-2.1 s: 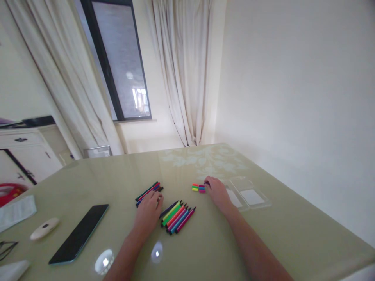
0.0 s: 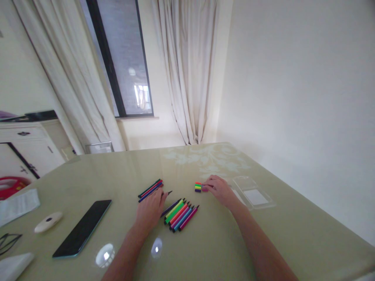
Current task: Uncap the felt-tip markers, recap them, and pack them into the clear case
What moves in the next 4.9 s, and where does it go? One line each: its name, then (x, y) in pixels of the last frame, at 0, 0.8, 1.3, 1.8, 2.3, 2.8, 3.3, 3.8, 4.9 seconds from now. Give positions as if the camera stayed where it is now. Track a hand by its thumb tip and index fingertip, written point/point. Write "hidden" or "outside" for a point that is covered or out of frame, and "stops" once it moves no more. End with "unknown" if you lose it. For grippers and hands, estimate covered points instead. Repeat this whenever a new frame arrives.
black marker: (165, 196) (167, 207) stops
brown marker: hidden (159, 192) (181, 198) (164, 197) (165, 206) stops
dark blue marker: (151, 194) (151, 194) (151, 194) (151, 194) (156, 189) (166, 188) (164, 191) (164, 204) (164, 204)
red marker: (152, 190) (152, 190) (152, 190) (152, 190) (152, 190) (152, 190) (152, 190) (156, 187) (168, 185)
brown marker cap: (161, 186) (163, 188) (184, 197) (196, 188) (197, 189) stops
dark blue marker cap: (161, 184) (161, 184) (161, 184) (161, 184) (160, 184) (170, 183) (204, 176) (204, 191) (206, 190)
red marker cap: (161, 181) (161, 181) (161, 181) (161, 181) (161, 181) (161, 181) (161, 181) (161, 181) (177, 179)
left hand: (164, 194)/(161, 198) (154, 196)/(154, 196) (180, 199)/(176, 203) (160, 194)/(160, 197) (149, 193)/(148, 193) (158, 191)/(157, 191) (160, 189)/(158, 198) (151, 192)/(151, 192) (161, 189)/(161, 190)
right hand: (204, 184)/(202, 187) (201, 187)/(201, 189) (186, 197)/(182, 198) (196, 188)/(194, 187) (198, 186)/(198, 188) (182, 197)/(180, 186) (204, 179)/(198, 177) (207, 195)/(204, 195) (207, 185)/(206, 185)

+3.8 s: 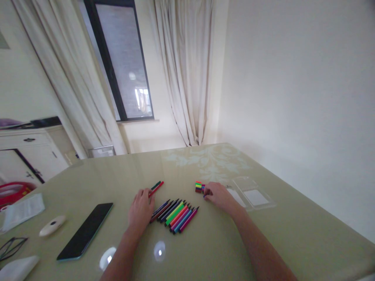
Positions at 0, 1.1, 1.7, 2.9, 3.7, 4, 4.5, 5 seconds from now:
red marker: (155, 190) (167, 187) (170, 188) (159, 198) (161, 204) stops
dark green marker: (155, 186) (155, 186) (155, 186) (155, 186) (173, 191) (182, 193) (176, 194) (158, 198)
red marker cap: (162, 183) (177, 181) (179, 183) (199, 189) hidden hidden hidden (199, 195)
dark green marker cap: (159, 183) (159, 183) (159, 183) (159, 183) (180, 188) (187, 195) (194, 189) (205, 193)
left hand: (152, 194)/(152, 195) (162, 191)/(162, 192) (164, 192)/(164, 193) (158, 198)/(159, 201) (164, 193)/(165, 192) (170, 195)/(172, 195) (168, 195)/(168, 199) (154, 196)/(154, 199)
right hand: (208, 197)/(205, 197) (208, 187)/(207, 187) (206, 190)/(206, 190) (199, 187)/(197, 190) (187, 193)/(184, 184) (184, 196)/(184, 197) (196, 189)/(194, 191) (204, 193)/(205, 193)

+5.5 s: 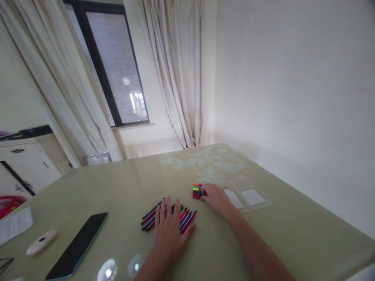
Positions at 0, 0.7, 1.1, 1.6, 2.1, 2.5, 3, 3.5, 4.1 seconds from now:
red marker: (148, 219) hidden hidden hidden (140, 203) stops
magenta marker: (188, 222) (173, 212) (170, 210) (171, 208) (171, 208) (171, 208) (171, 208) (174, 206) (173, 195)
light blue marker: (185, 221) (169, 211) (163, 212) stops
light green marker: (170, 214) (166, 205) (161, 204) (155, 206) stops
clear plastic case: (243, 194) (242, 196) (232, 195) (223, 194) (223, 194) (222, 194) (228, 197) stops
magenta marker cap: (199, 185) (199, 185) (199, 185) (199, 185) (199, 185) (199, 185) (199, 185) (198, 188) (189, 186)
left hand: (191, 221)/(178, 199) (176, 211)/(162, 195) (171, 211)/(159, 194) unknown
right hand: (202, 196)/(203, 195) (220, 188)/(216, 188) (207, 187)/(206, 188) (200, 190)/(199, 188) (202, 188)/(198, 188) (198, 191)/(195, 189) (202, 187)/(199, 183) (202, 187)/(202, 188) (191, 187)/(186, 185)

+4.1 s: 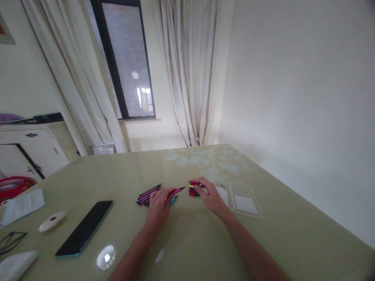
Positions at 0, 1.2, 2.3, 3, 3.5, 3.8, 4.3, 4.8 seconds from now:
dark green marker: (150, 190) (150, 190) (150, 190) (150, 190) (150, 190) (150, 190) (151, 189) (166, 186)
magenta marker: (176, 191) (183, 198) (183, 202) (190, 211) (194, 230) (191, 234) stops
dark green marker cap: (198, 195) (198, 195) (198, 195) (198, 195) (200, 194) (200, 194) (200, 194) (194, 188)
magenta marker cap: (195, 183) (192, 194) (187, 199) (196, 209) (205, 228) stops
left hand: (173, 194)/(176, 190) (178, 200)/(183, 198) (183, 204)/(185, 206) (193, 213)/(193, 216) (199, 229)/(197, 225) (152, 193)/(154, 192) (142, 193)/(144, 192) (160, 189)/(161, 187)
right hand: (194, 185)/(190, 182) (188, 197)/(188, 195) (186, 202)/(184, 200) (198, 180)/(195, 181) (200, 194)/(199, 196) (200, 195)/(200, 196) (201, 195)/(199, 196) (195, 191)/(193, 188)

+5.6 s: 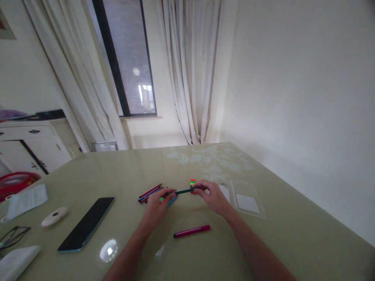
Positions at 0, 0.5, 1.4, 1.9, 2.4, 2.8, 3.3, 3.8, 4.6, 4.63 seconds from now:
purple marker: hidden hidden hidden (157, 193) (176, 190) (178, 192) (180, 189) (154, 183) (155, 195) (155, 195)
dark green marker: (180, 192) (182, 194) (190, 216) stops
dark blue marker cap: hidden hidden (199, 192) (200, 191) (194, 185) (192, 187) (192, 187) (197, 181) (194, 184) (194, 184)
dark green marker cap: (192, 190) (191, 191) (202, 213) stops
left hand: (174, 193)/(176, 191) (177, 196)/(179, 195) (152, 193)/(154, 195) (153, 198)/(154, 199) (169, 192)/(171, 193) (171, 194)/(173, 194) (174, 191)/(175, 190) (151, 184)/(150, 184) (144, 194)/(145, 195) (144, 193)/(145, 195)
right hand: (193, 189)/(191, 188) (193, 189)/(191, 189) (203, 193)/(200, 194) (201, 193)/(198, 193) (195, 187)/(193, 185) (193, 189)/(191, 186) (195, 188)/(193, 183) (198, 182)/(196, 179) (195, 185)/(194, 182) (195, 185)/(194, 183)

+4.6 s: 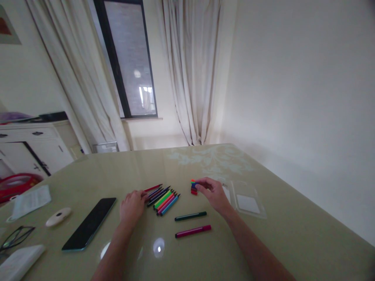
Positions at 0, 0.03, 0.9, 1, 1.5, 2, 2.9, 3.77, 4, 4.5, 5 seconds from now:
dark blue marker: hidden hidden (181, 191) (183, 192) (185, 195) (192, 212) (188, 212) stops
pink marker: (167, 203) (167, 203) (167, 203) (167, 203) (167, 203) (167, 203) (167, 203) (170, 198) (175, 196) (182, 196) (187, 199)
dark blue marker cap: (195, 185) (195, 185) (192, 188) (192, 188) (193, 191) (201, 210) stops
pink marker cap: hidden hidden hidden hidden hidden (199, 188) (199, 190) (193, 190) (191, 189) (188, 194) (191, 196)
left hand: (145, 195)/(146, 196) (146, 194)/(147, 196) (174, 192)/(177, 193) (176, 193)/(179, 193) (181, 197)/(183, 198) (187, 210)/(186, 212) (164, 194)/(164, 196) (173, 198)/(170, 199) (176, 195)/(177, 196) (180, 197)/(183, 198) (186, 201)/(187, 203)
right hand: (196, 186)/(195, 183) (196, 186)/(195, 183) (194, 187)/(192, 185) (194, 188)/(193, 185) (194, 191)/(193, 189) (204, 188)/(200, 187) (204, 189)/(205, 190) (192, 188)/(191, 189) (191, 187)/(190, 188) (187, 192)/(186, 193) (191, 190)/(190, 194)

